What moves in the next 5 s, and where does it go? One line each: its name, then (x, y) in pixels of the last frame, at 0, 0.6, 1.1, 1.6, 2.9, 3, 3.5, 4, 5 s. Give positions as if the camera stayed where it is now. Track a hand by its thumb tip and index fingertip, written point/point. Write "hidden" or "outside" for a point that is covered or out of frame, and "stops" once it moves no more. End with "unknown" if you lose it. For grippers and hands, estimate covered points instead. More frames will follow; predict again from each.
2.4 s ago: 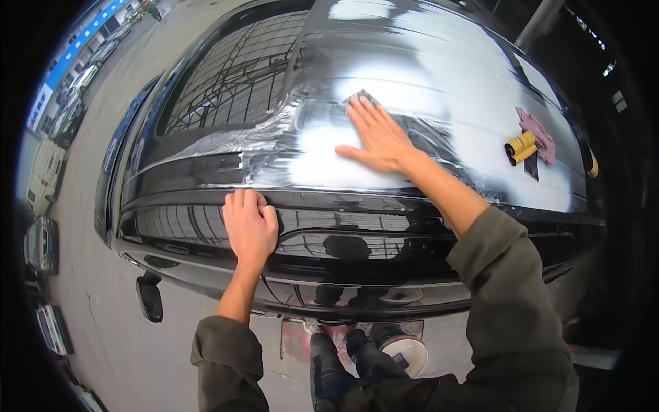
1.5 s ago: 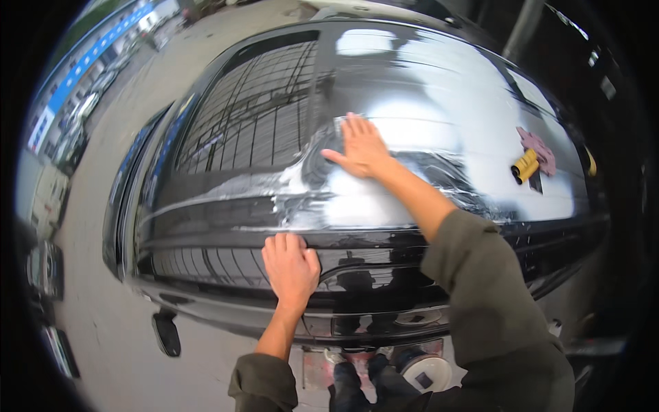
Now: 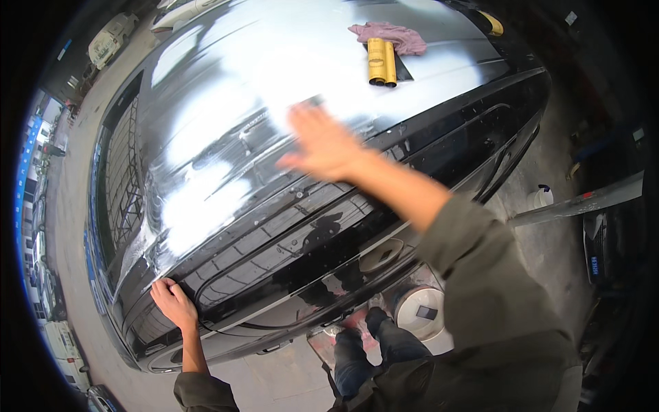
dark gray sandpaper sheet: (312, 111) (371, 103) (350, 93) (270, 121) (359, 82) (344, 91) hidden hidden (177, 208)
left hand: (171, 286)/(171, 287) (173, 286)/(172, 287) (173, 284)/(173, 286) (172, 283)/(172, 284) (177, 286)/(175, 287) (180, 283)/(178, 284) (177, 282)/(176, 283) (181, 282)/(179, 283) (189, 275)/(185, 277)
right hand: (280, 162)/(295, 110) (325, 140)/(345, 93) (298, 131)/(321, 86) (245, 168)/(261, 116) (314, 115)/(324, 78) (315, 124)/(330, 81) (258, 183)/(241, 155) (250, 198)/(229, 181) (195, 229)/(178, 221)

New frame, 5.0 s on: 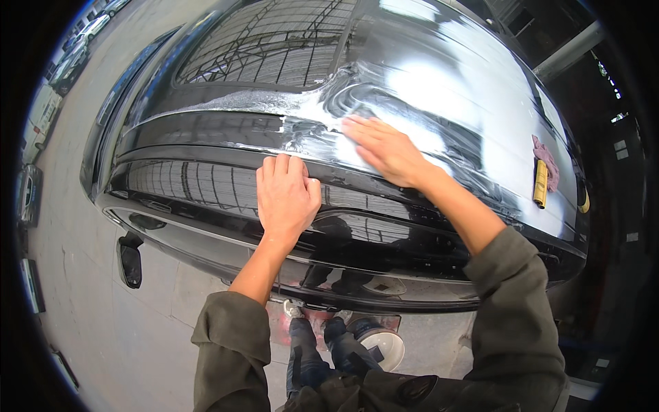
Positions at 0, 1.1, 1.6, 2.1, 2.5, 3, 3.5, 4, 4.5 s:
dark gray sandpaper sheet: (360, 119) (499, 183) (483, 192) (475, 199) (470, 199) (469, 204) (510, 241) (505, 239) (501, 235)
left hand: (306, 179)/(301, 176) (315, 169)/(307, 167) (331, 174)/(322, 166) (340, 205)/(349, 177) (397, 216)/(409, 193) (423, 212)/(433, 201) (427, 201)/(436, 171) (454, 179)/(452, 148) (452, 177)/(452, 147)
right hand: (358, 151)/(344, 128) (510, 175)/(503, 167) (492, 182)/(484, 173) (493, 192)/(486, 183) (489, 194)/(481, 185) (489, 199)/(479, 187) (525, 233)/(521, 230) (518, 228)/(510, 224) (514, 226)/(508, 221)

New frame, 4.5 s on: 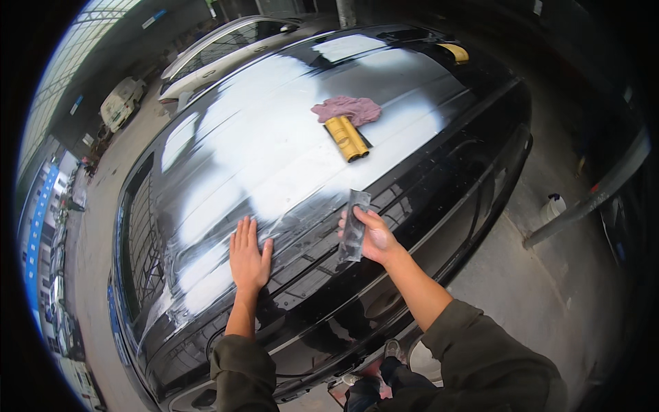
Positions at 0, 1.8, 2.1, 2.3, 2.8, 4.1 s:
dark gray sandpaper sheet: (354, 226) (441, 354) (442, 351) (466, 345) (466, 216) (218, 198)
right hand: (359, 203)/(348, 208) (436, 354)/(435, 352) (447, 349)/(443, 346) (471, 342)/(468, 337) (471, 210)/(467, 201) (205, 225)/(208, 195)

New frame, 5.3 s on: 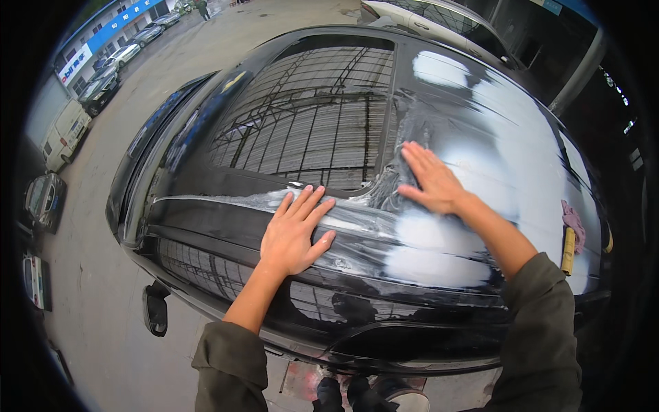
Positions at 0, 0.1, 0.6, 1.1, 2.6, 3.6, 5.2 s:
dark gray sandpaper sheet: (412, 163) (429, 133) (440, 145) (429, 147) (482, 195) (469, 192) (465, 181)
left hand: (334, 232)/(335, 198) (340, 230)/(341, 197) (339, 230)/(339, 196) (333, 232)/(335, 198) (318, 227)/(323, 198) stops
right hand: (399, 183)/(411, 143) (407, 152)/(423, 122) (415, 157)/(429, 130) (412, 163)/(425, 133) (450, 220)/(463, 180) (440, 223)/(452, 181) (420, 190)/(441, 160)

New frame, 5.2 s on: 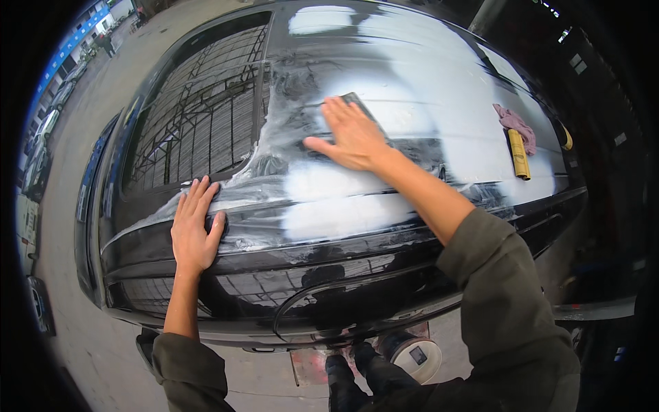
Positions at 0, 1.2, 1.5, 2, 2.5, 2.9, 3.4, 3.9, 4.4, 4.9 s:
dark gray sandpaper sheet: (355, 114) (358, 132) (344, 135) (364, 129) (341, 120) (400, 115) (413, 126) (401, 123) (426, 124) (359, 124)
left hand: (217, 214)/(212, 184) (214, 216)/(208, 187) (217, 211)/(214, 182) (214, 213)/(210, 184) (214, 213)/(210, 184) (204, 218)/(202, 189) (203, 218)/(201, 190) (202, 215)/(200, 188) stops
right hand: (306, 141)/(324, 103) (338, 182)/(327, 141) (321, 173)/(306, 139) (354, 158)/(335, 139) (321, 130)/(329, 100) (386, 125)/(381, 96) (401, 139)/(403, 91) (391, 141)/(398, 88) (413, 139)/(422, 93) (337, 139)/(347, 87)

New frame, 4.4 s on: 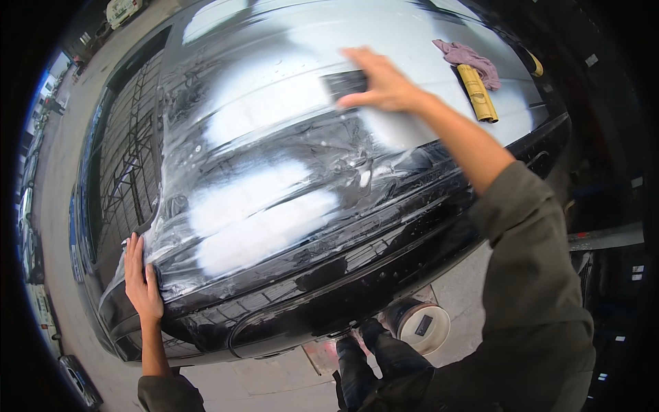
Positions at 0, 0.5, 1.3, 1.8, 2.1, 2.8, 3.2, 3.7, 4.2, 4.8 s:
dark gray sandpaper sheet: (350, 88) (265, 114) (247, 117) (379, 89) (271, 105) (300, 86) (245, 104) (240, 114) (304, 58) (235, 102)
right hand: (336, 110)/(338, 52) (245, 142)/(244, 78) (196, 158)/(191, 106) (345, 103)/(353, 76) (224, 158)/(242, 103) (282, 101)/(275, 86) (205, 132)/(207, 119) (203, 159)/(202, 123) (249, 83)/(280, 45) (192, 148)/(204, 99)

